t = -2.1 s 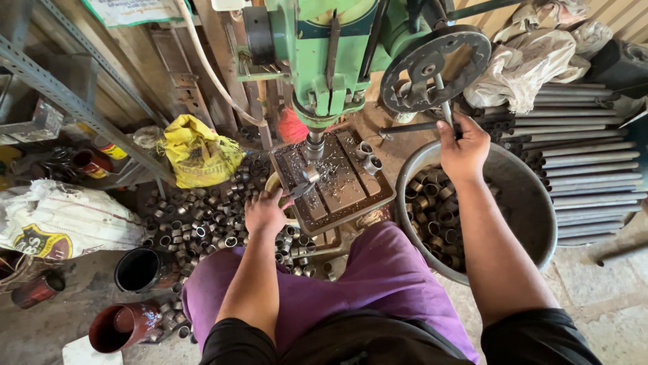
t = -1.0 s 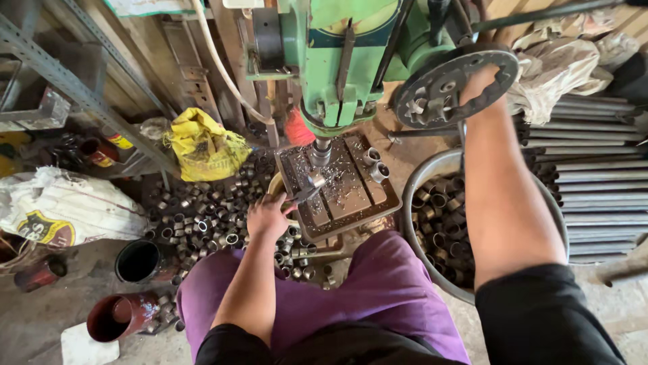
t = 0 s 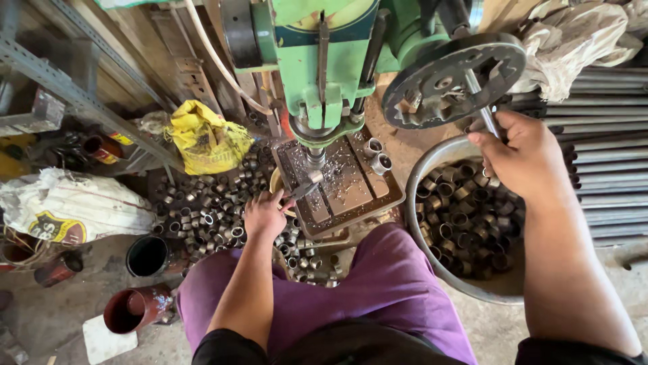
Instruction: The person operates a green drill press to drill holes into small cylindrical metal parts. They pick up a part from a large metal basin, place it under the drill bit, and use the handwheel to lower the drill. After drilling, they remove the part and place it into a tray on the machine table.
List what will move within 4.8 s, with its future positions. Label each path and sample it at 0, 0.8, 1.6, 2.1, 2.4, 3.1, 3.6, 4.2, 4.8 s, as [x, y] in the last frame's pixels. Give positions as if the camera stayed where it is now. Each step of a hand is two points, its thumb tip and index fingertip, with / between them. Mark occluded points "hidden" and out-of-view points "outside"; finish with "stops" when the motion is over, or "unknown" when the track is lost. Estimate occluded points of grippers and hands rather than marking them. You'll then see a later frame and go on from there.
red-handled pliers: [298, 194] [295, 195] [296, 190] [271, 206] [268, 210] [260, 221] [309, 229] [327, 228] [300, 201]
short metal pipe sleeve: [315, 175] [312, 176] [313, 172] [287, 184] hidden hidden hidden hidden hidden
short metal pipe sleeve: hidden hidden hidden hidden hidden [460, 187] [407, 202] [354, 210] [316, 184]
left hand: [292, 202]/[281, 192] [291, 204]/[279, 192] [284, 207]/[282, 190] [259, 232]/[258, 220] [258, 236]/[235, 236] [253, 251]/[259, 230] [298, 248]/[312, 234] [305, 248]/[323, 236] [295, 207]/[285, 199]
right hand: [476, 139]/[475, 138] [465, 145]/[464, 129] [501, 165]/[580, 138] [495, 197]/[498, 191] [462, 184]/[464, 181] [456, 187]/[463, 179] [399, 210]/[395, 197] [361, 207]/[358, 196] [457, 189]/[473, 186]

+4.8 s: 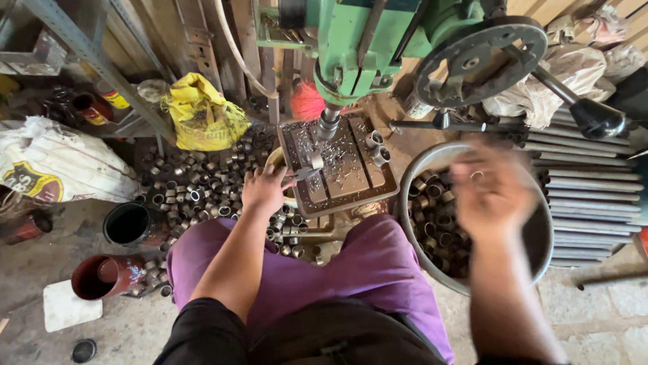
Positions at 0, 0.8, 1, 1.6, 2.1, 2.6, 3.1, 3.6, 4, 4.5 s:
black drill press handwheel with feed levers: [479, 63] [482, 63] [482, 64] [484, 66] [493, 67] [498, 66] [496, 67] [497, 73] [500, 75] [490, 71]
right hand: [460, 165]/[476, 163] [485, 120]/[483, 122] [492, 119]/[487, 123] [466, 119]/[467, 134] [466, 120]/[465, 133] [463, 115]/[462, 124] [462, 115]/[460, 126] [471, 114]/[459, 126] [483, 90]/[466, 94] [498, 14]/outside

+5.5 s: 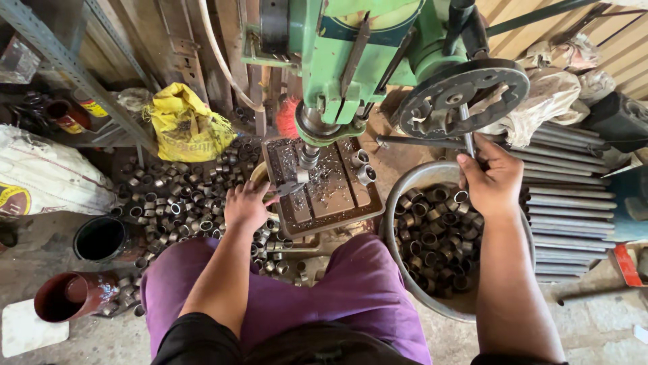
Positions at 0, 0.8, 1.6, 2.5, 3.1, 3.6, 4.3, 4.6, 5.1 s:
red-handled pliers: [282, 191] [280, 189] [250, 200] [285, 226] [323, 234] [319, 231] [299, 220] [278, 194] [286, 196]
short metal pipe sleeve: [302, 176] [298, 173] [267, 179] hidden hidden hidden hidden hidden hidden
short metal pipe sleeve: hidden hidden hidden [453, 253] [360, 225] [349, 221] [319, 206] [297, 179] [304, 181]
left hand: [277, 197]/[268, 185] [274, 195]/[266, 185] [239, 227]/[231, 210] [268, 246]/[272, 234] [294, 253]/[307, 240] [296, 250]/[312, 244] [280, 227]/[279, 217] [269, 201]/[265, 185] [261, 215]/[272, 202]
right hand: [461, 156]/[466, 131] [472, 167]/[534, 146] [492, 252]/[504, 243] [459, 253]/[456, 245] [372, 227]/[363, 214] [358, 218]/[348, 210] [387, 208]/[388, 195] [565, 190]/[536, 187] [580, 161]/[574, 158]

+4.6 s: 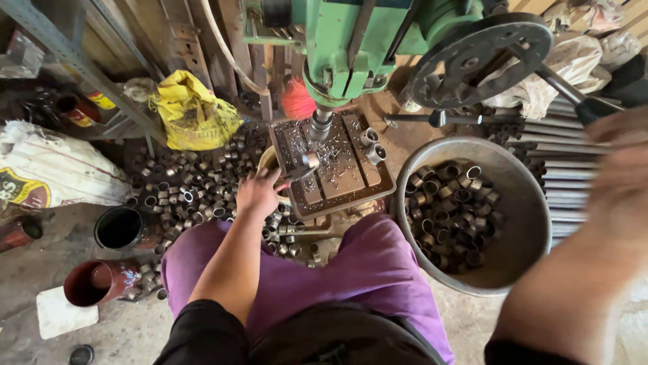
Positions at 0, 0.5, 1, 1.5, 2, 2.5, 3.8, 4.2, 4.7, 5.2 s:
red-handled pliers: [293, 176] [301, 177] [352, 209] [362, 207] [351, 205] [316, 183] [300, 174] stops
black drill press handwheel with feed levers: [480, 63] [492, 58] [506, 57] [506, 57] [506, 57] [506, 57] [496, 64] [494, 66] [487, 63] [474, 63]
short metal pipe sleeve: [311, 160] [319, 162] [383, 185] [399, 203] [381, 201] [333, 166] [318, 157] stops
left hand: [284, 184]/[279, 168] [277, 197]/[287, 184] [339, 237]/[346, 228] [326, 229]/[342, 217] [323, 228]/[335, 220] [300, 196]/[298, 184] [292, 182]/[285, 173] [292, 182]/[286, 171] stops
right hand: [605, 151]/[571, 151] [621, 120]/[614, 117] [382, 193]/[392, 173] [411, 185]/[386, 191] [389, 182]/[377, 185] [436, 177]/[438, 163] [487, 117]/[483, 123] [488, 119]/[485, 121] [473, 119]/[474, 120] [468, 116]/[471, 112]

